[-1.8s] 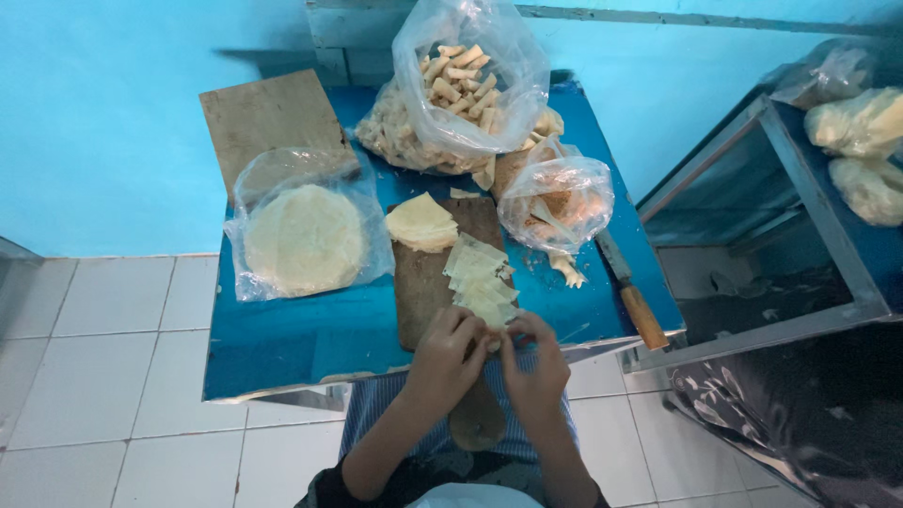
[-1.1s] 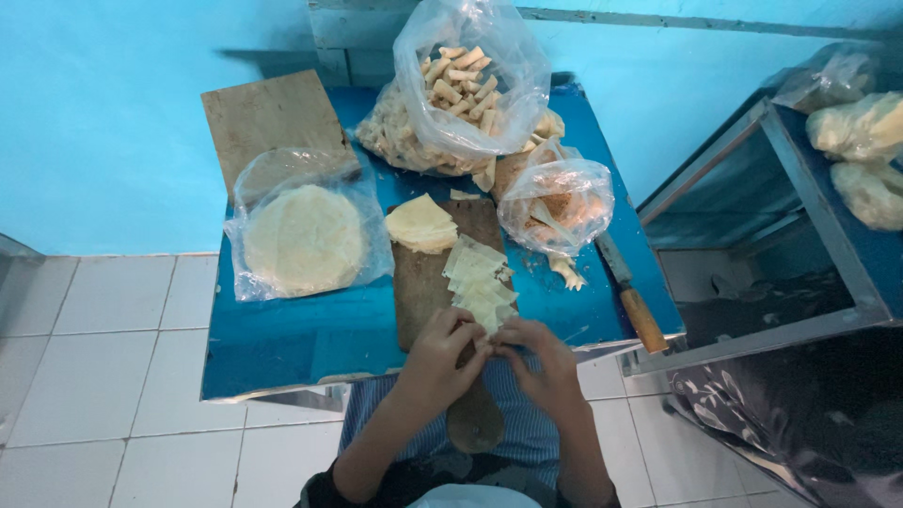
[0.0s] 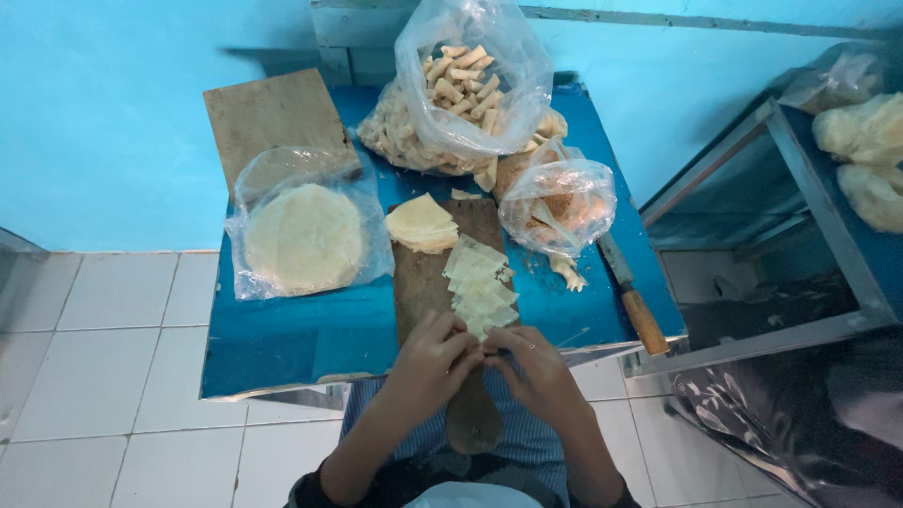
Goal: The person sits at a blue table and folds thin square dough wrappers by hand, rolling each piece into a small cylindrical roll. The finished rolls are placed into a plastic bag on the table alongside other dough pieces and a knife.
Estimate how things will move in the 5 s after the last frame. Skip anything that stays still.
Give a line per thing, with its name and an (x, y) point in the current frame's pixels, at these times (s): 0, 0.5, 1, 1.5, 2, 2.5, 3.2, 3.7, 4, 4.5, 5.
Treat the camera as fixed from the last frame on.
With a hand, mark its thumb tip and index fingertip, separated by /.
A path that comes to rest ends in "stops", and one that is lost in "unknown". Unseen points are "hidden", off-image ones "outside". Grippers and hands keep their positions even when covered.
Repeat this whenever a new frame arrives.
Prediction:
small white plastic spoon: (550, 222) (550, 222) (550, 222) (550, 222) (550, 222) (550, 222) (550, 222) (555, 216) (564, 198) (566, 202) (573, 226)
thin dough wrapper: (481, 340) (481, 336) (478, 332) (480, 325) (476, 321) (489, 309) hidden hidden hidden hidden hidden
left hand: (475, 360)/(472, 349) (472, 348)/(475, 339) (472, 346)/(472, 336) (466, 334)/(469, 324) (464, 319)/(464, 291) (494, 320)/(469, 268) (465, 303)/(450, 269) (461, 304)/(450, 274) (458, 305)/(448, 275) (459, 308)/(449, 277) (465, 325)/(448, 305)
right hand: (492, 363)/(491, 332) (497, 344)/(496, 307) (490, 346)/(487, 322) (493, 338)/(490, 318) (492, 316)/(489, 273) (501, 315)/(512, 262) (549, 159)/(571, 87) (565, 230)/(574, 205) (585, 202)/(588, 172) (587, 199)/(594, 180) (625, 226)/(635, 207)

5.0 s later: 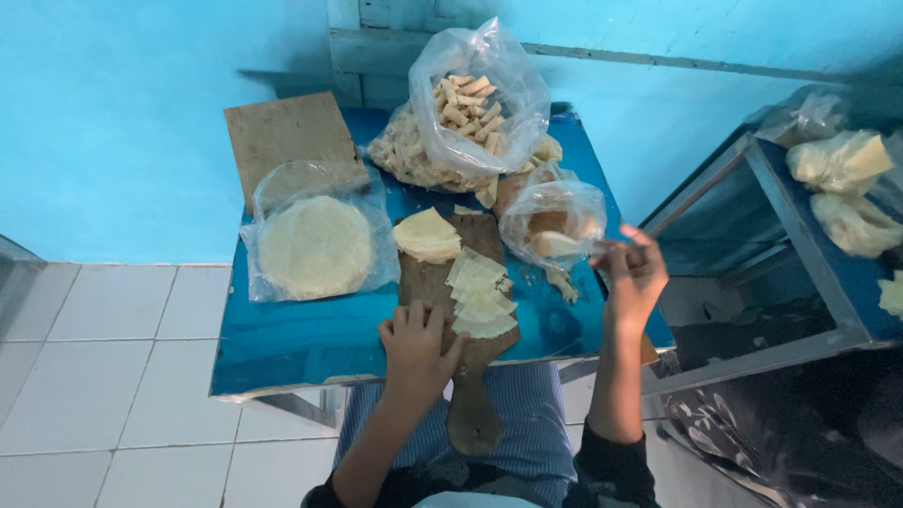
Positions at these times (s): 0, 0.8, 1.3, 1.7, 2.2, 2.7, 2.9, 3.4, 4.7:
small white plastic spoon: (567, 246) (492, 322) (563, 267) (551, 235) stops
left hand: (463, 339)/(446, 318) (464, 317)/(456, 309) (473, 324)/(471, 310) (475, 330)/(472, 326) (476, 332)/(474, 326) (479, 331)/(479, 319) (480, 333)/(478, 323) stops
right hand: (616, 246)/(625, 229) (529, 348)/(537, 338) (596, 297)/(620, 286) (530, 304)/(543, 291) (501, 324)/(515, 301) (489, 343)/(511, 301) (501, 343)/(507, 306) (494, 334)/(501, 308) (493, 334)/(487, 299)

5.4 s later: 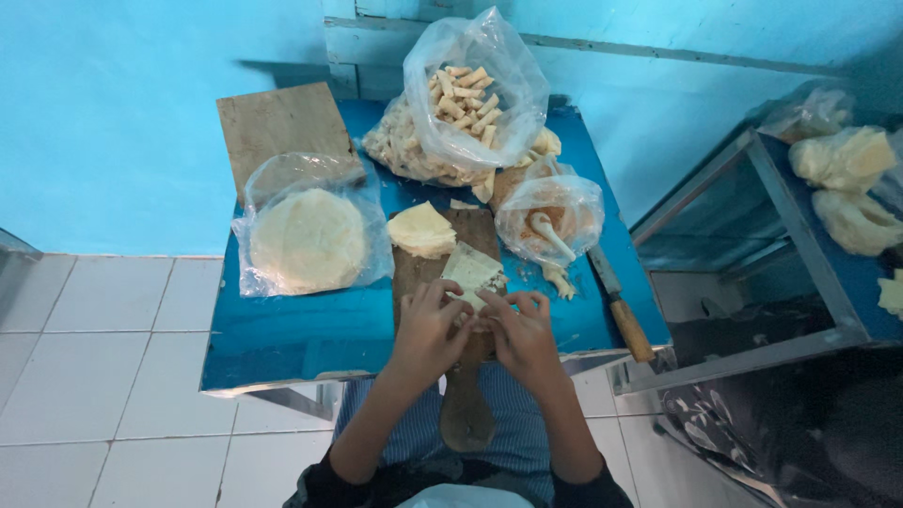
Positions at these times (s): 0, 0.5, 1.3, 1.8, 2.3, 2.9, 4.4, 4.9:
small white plastic spoon: (549, 233) (549, 233) (549, 233) (549, 233) (551, 232) (553, 231) (547, 215) (558, 216)
left hand: (468, 326)/(467, 315) (466, 319)/(467, 308) (477, 305)/(467, 271) (487, 321)/(467, 276) (466, 303)/(450, 269) stops
right hand: (494, 323)/(483, 289) (488, 314)/(487, 284) (504, 296)/(529, 259) (500, 321)/(525, 274) (541, 187)/(584, 145) (565, 247)/(580, 228) (553, 223)/(562, 197) (592, 222)/(601, 202)

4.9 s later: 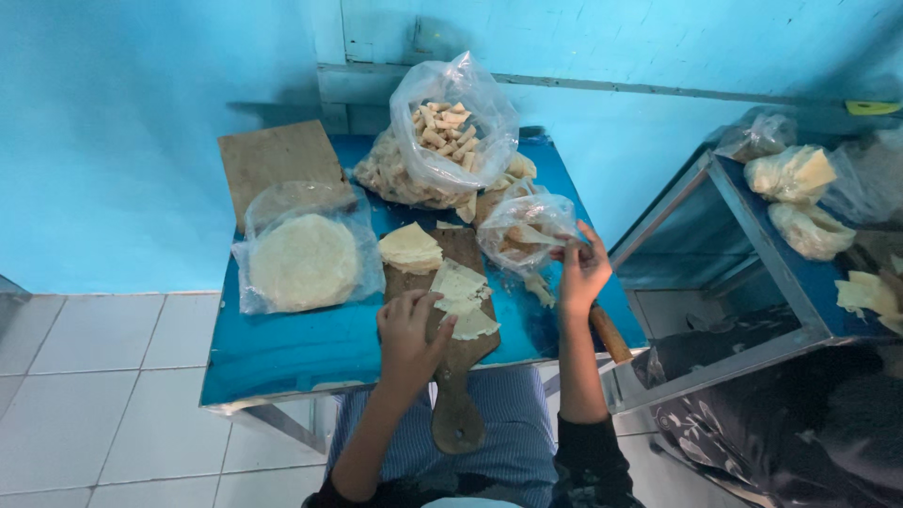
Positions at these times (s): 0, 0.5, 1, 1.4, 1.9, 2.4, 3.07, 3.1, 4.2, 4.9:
small white plastic spoon: (540, 237) (552, 245) (488, 316) (481, 325) (551, 257) (565, 244) stops
left hand: (453, 319)/(439, 296) (449, 338)/(437, 320) (449, 327)/(445, 312) (447, 323)/(443, 309) (446, 320)/(450, 309) (462, 333)/(462, 314) (463, 333)/(466, 314) (463, 333)/(466, 314) (456, 340)/(467, 320) (459, 333)/(458, 329)
right hand: (572, 241)/(580, 223) (593, 253)/(601, 238) (535, 318)/(539, 297) (520, 340)/(518, 332) (591, 286)/(603, 274) (492, 335)/(510, 308) (475, 339)/(490, 302) (475, 340)/(492, 302) (480, 342)/(480, 327) (479, 342)/(475, 310)

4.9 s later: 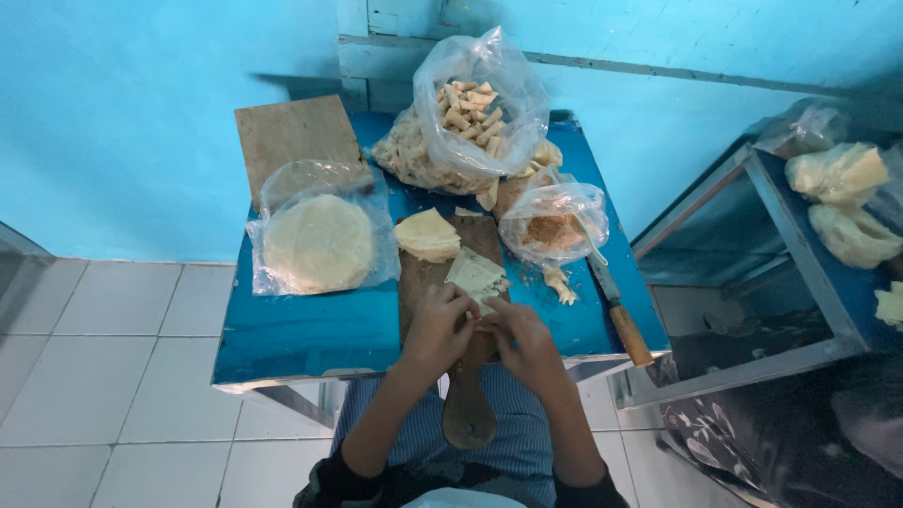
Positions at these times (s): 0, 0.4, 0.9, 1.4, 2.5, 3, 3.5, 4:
thin dough wrapper: (480, 315) (478, 313) (477, 311) (475, 307) (473, 290) (488, 294) (497, 168) hidden
left hand: (472, 321)/(471, 317) (474, 328)/(472, 320) (472, 323)/(470, 318) (468, 320)/(466, 315) (463, 302)/(464, 283) (482, 299)/(470, 265) (465, 288)/(454, 266) (471, 301)/(447, 283)
right hand: (491, 331)/(490, 299) (489, 327)/(484, 295) (491, 326)/(486, 300) (493, 324)/(485, 296) (486, 310)/(485, 277) (492, 299)/(506, 258) (512, 203)/(523, 141) (584, 247)/(590, 217)

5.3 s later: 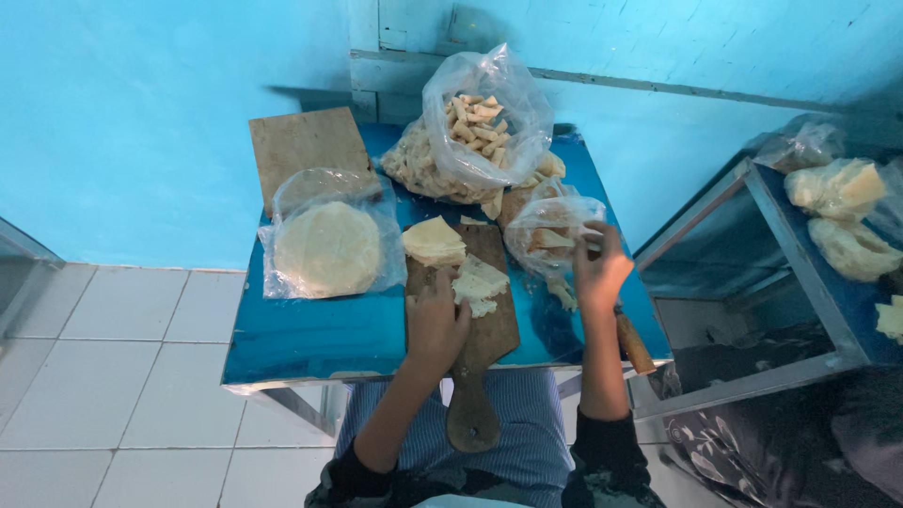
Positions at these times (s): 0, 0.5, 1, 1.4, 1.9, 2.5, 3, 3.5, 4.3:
small white plastic spoon: (560, 240) (544, 275) (479, 297) (528, 272) (548, 256) stops
left hand: (464, 302)/(454, 274) (455, 302)/(444, 274) (450, 300)/(439, 273) (453, 299)/(450, 275) (465, 306)/(464, 288) (469, 308)/(469, 293) (473, 311)/(477, 301) stops
right hand: (579, 238)/(588, 225) (574, 277)/(586, 262) (516, 309)/(520, 298) (566, 286)/(578, 274) (514, 297)/(533, 274) (498, 301)/(507, 278) (483, 316)/(499, 274) (493, 314)/(500, 277) (484, 327)/(504, 282)

